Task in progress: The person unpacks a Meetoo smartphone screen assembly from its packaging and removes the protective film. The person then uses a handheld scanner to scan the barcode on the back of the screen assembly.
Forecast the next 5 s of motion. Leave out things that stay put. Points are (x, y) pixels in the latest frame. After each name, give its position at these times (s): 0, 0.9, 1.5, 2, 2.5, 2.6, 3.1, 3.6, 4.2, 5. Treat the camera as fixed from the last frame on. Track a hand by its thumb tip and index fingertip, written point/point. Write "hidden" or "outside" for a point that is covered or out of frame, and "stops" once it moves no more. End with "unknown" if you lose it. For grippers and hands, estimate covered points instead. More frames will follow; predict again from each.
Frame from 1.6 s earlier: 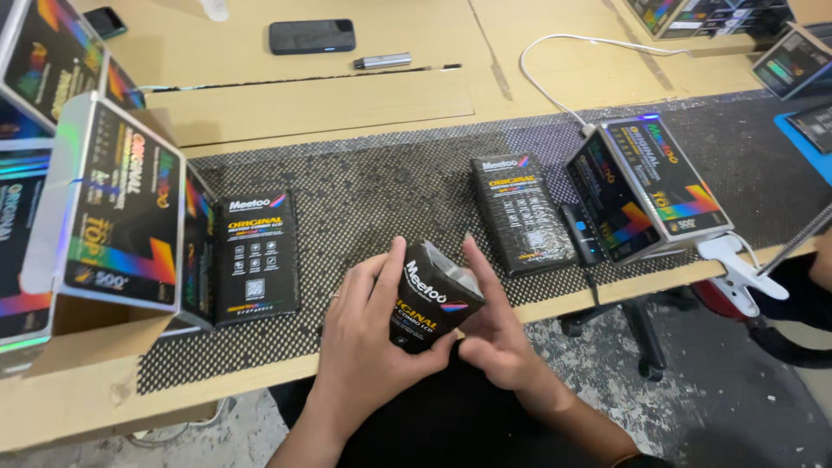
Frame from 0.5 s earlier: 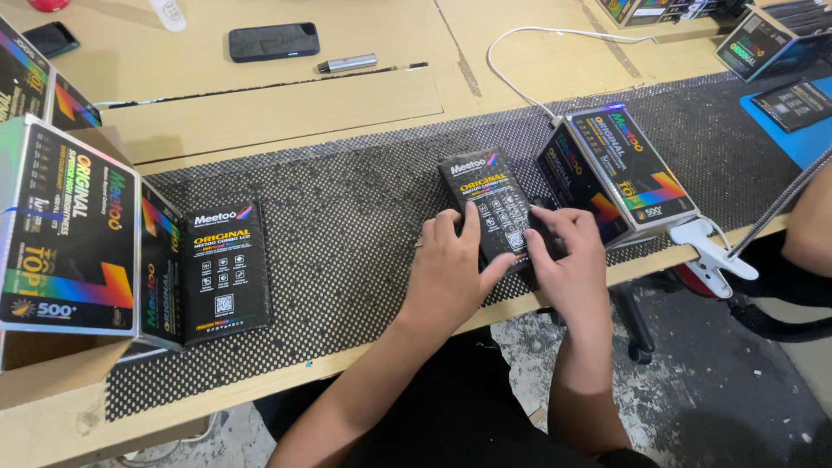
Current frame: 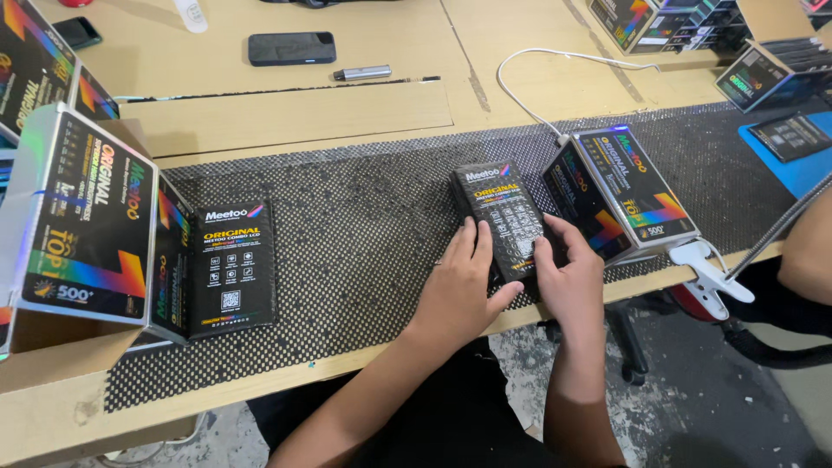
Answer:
black Meetoo bubble pouch: (504, 218) (455, 258) stops
black Meetoo bubble pouch: (233, 264) (228, 256) (310, 275) (367, 291) (372, 294) (355, 290) (316, 280) (274, 310) stops
smartphone screen assembly: hidden hidden hidden hidden (457, 278) (474, 275) (518, 248) (427, 271) (339, 165) (339, 165)
left hand: (519, 288)/(484, 224) (316, 271)/(255, 242) (343, 309)/(306, 233) (378, 318)/(378, 271) (382, 317)/(369, 273) (377, 315)/(350, 263) (360, 288)/(353, 256) (397, 330)/(428, 304) (333, 234)/(341, 202) (342, 219)/(333, 169)
right hand: (541, 240)/(546, 214) (556, 269)/(547, 267) (420, 301)/(408, 279) (435, 283)/(424, 287) (459, 304)/(441, 290) (507, 287)/(501, 289) (574, 237)/(569, 237) (461, 207)/(456, 219) (368, 256)/(386, 216) (360, 280)/(356, 266)

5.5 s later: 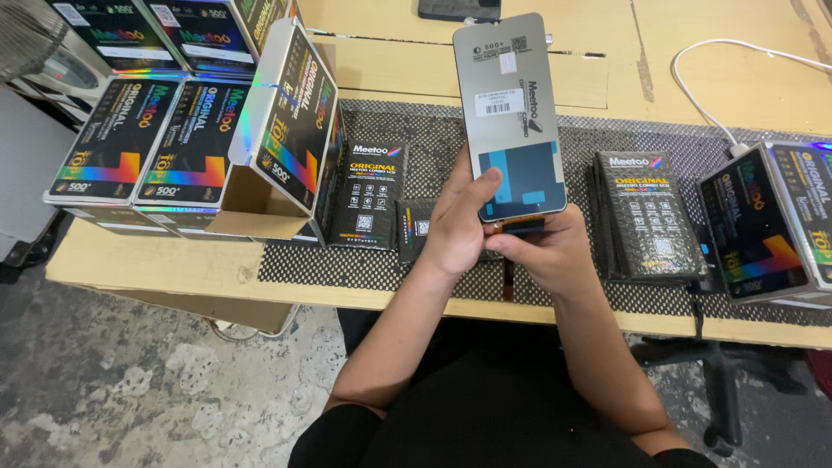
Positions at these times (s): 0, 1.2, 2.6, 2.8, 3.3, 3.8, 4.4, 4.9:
smartphone screen assembly: (508, 118) (508, 117) (512, 117) (512, 117) (512, 118) (509, 117) (505, 115) (532, 123)
left hand: (490, 168)/(493, 122) (492, 169)/(493, 121) (496, 174)/(494, 123) (496, 175)/(494, 123) (491, 174)/(495, 123) (486, 175)/(498, 131) (483, 171)/(486, 128) (509, 185)/(513, 136)
right hand: (485, 241)/(491, 221) (485, 238)/(490, 211) (492, 229)/(492, 212) (493, 232)/(491, 211) (499, 227)/(493, 216) (527, 228)/(510, 229) (522, 225)/(504, 232) (517, 243)/(516, 252)

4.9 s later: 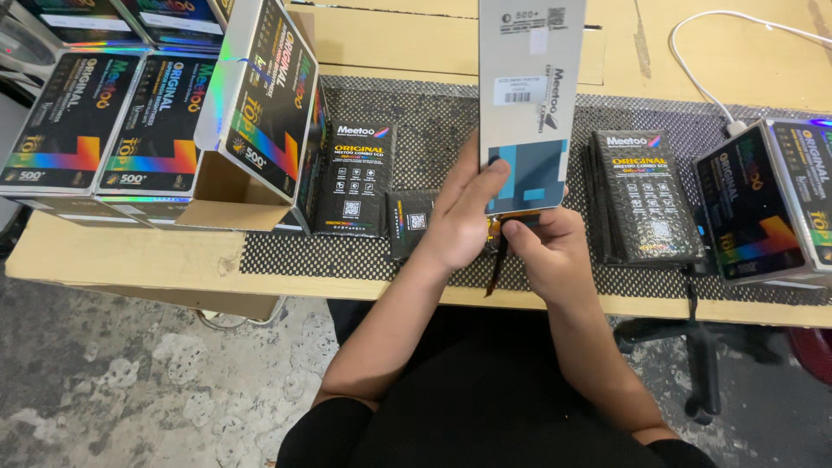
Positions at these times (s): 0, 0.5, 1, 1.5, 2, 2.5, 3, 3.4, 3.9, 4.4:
smartphone screen assembly: (528, 99) (506, 91) (489, 85) (513, 96) (522, 98) (525, 100) (529, 96) (529, 96) (533, 109) (538, 181)
left hand: (504, 166)/(508, 112) (490, 159)/(491, 104) (473, 143)/(476, 101) (492, 154)/(509, 114) (494, 161)/(506, 120) (497, 161)/(510, 120) (499, 162)/(515, 123) (498, 161)/(514, 119) (498, 173)/(518, 138) (522, 252)/(538, 204)
right hand: (510, 226)/(509, 235) (488, 259)/(486, 259) (519, 329)/(527, 313) (515, 268)/(521, 241) (524, 233)/(535, 211) (524, 220)/(527, 214) (533, 232)/(539, 212) (542, 238)/(538, 220) (562, 231)/(556, 220) (538, 152)/(542, 154)

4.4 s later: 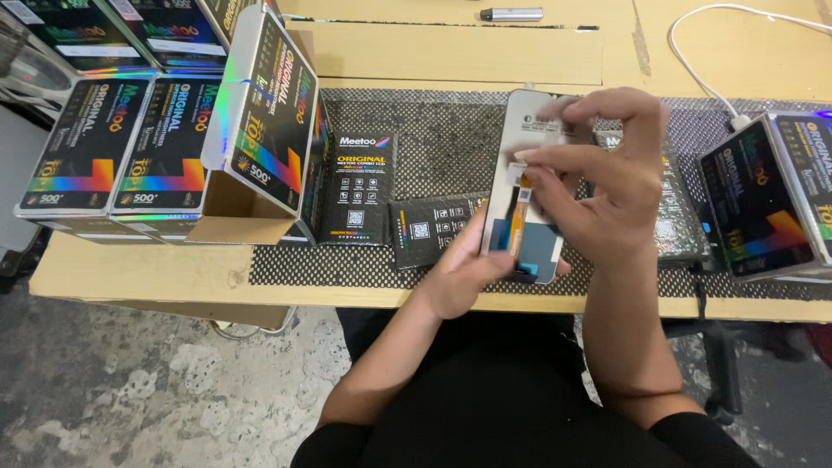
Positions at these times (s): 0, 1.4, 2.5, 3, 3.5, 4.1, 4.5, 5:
smartphone screen assembly: (529, 186) (536, 159) (487, 138) (493, 138) (502, 148) (530, 178) stops
left hand: (517, 256)/(532, 208) (486, 237)/(465, 182) (478, 213)/(492, 193) (491, 217)/(508, 183) (497, 222)/(517, 189) (506, 242)/(521, 224) (508, 248)/(533, 216) (498, 226)/(507, 186)
right hand: (527, 158)/(530, 160) (563, 165)/(553, 147) (506, 230)/(517, 100) (505, 246)/(527, 101) (516, 235)/(535, 101) (536, 197)/(577, 73) (543, 202)/(585, 92) (544, 202)/(556, 173)

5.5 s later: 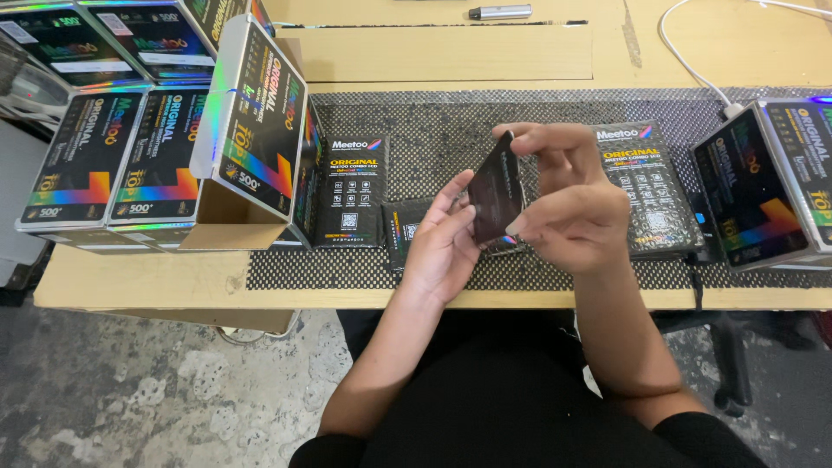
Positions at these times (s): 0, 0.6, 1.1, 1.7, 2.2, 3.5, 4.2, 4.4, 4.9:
smartphone screen assembly: (495, 191) (494, 195) (492, 180) (511, 142) (496, 108) (531, 122) (522, 126) (526, 122) (527, 129)
left hand: (474, 212)/(470, 175) (474, 212)/(471, 175) (483, 209)/(483, 176) (479, 219)/(478, 198) (465, 199)/(463, 188) (551, 217)/(547, 137) (541, 224)/(546, 164) (539, 223)/(548, 176) (536, 227)/(539, 221)
right hand: (509, 230)/(516, 229) (507, 258)/(517, 257) (492, 245)/(502, 239) (500, 229)/(509, 226) (483, 234)/(484, 230) (552, 133)/(514, 122) (539, 139)/(511, 117) (535, 144)/(506, 111) (526, 160)/(499, 104)

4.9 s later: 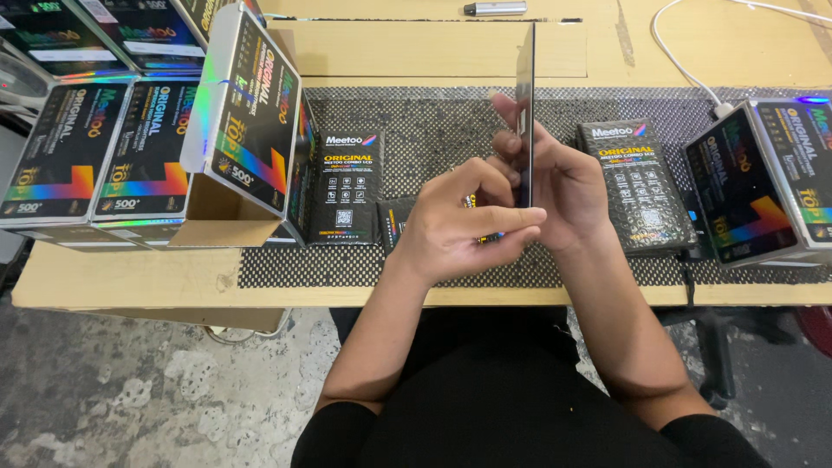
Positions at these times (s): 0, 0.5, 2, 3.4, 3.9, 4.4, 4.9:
smartphone screen assembly: (526, 127) (528, 144) (513, 178) (498, 187) (508, 130) (488, 166) (498, 176)
left hand: (536, 226)/(540, 220) (539, 221)/(542, 217) (518, 234)/(525, 221) (465, 209)/(492, 158) (473, 224)/(459, 165) (465, 249)/(463, 230) (475, 253)/(469, 231)
right hand: (525, 159)/(498, 102) (527, 169)/(495, 104) (481, 176)/(465, 165) (501, 187)/(497, 181) (514, 156)/(523, 138) (546, 129)/(545, 109) (570, 109)/(579, 107)

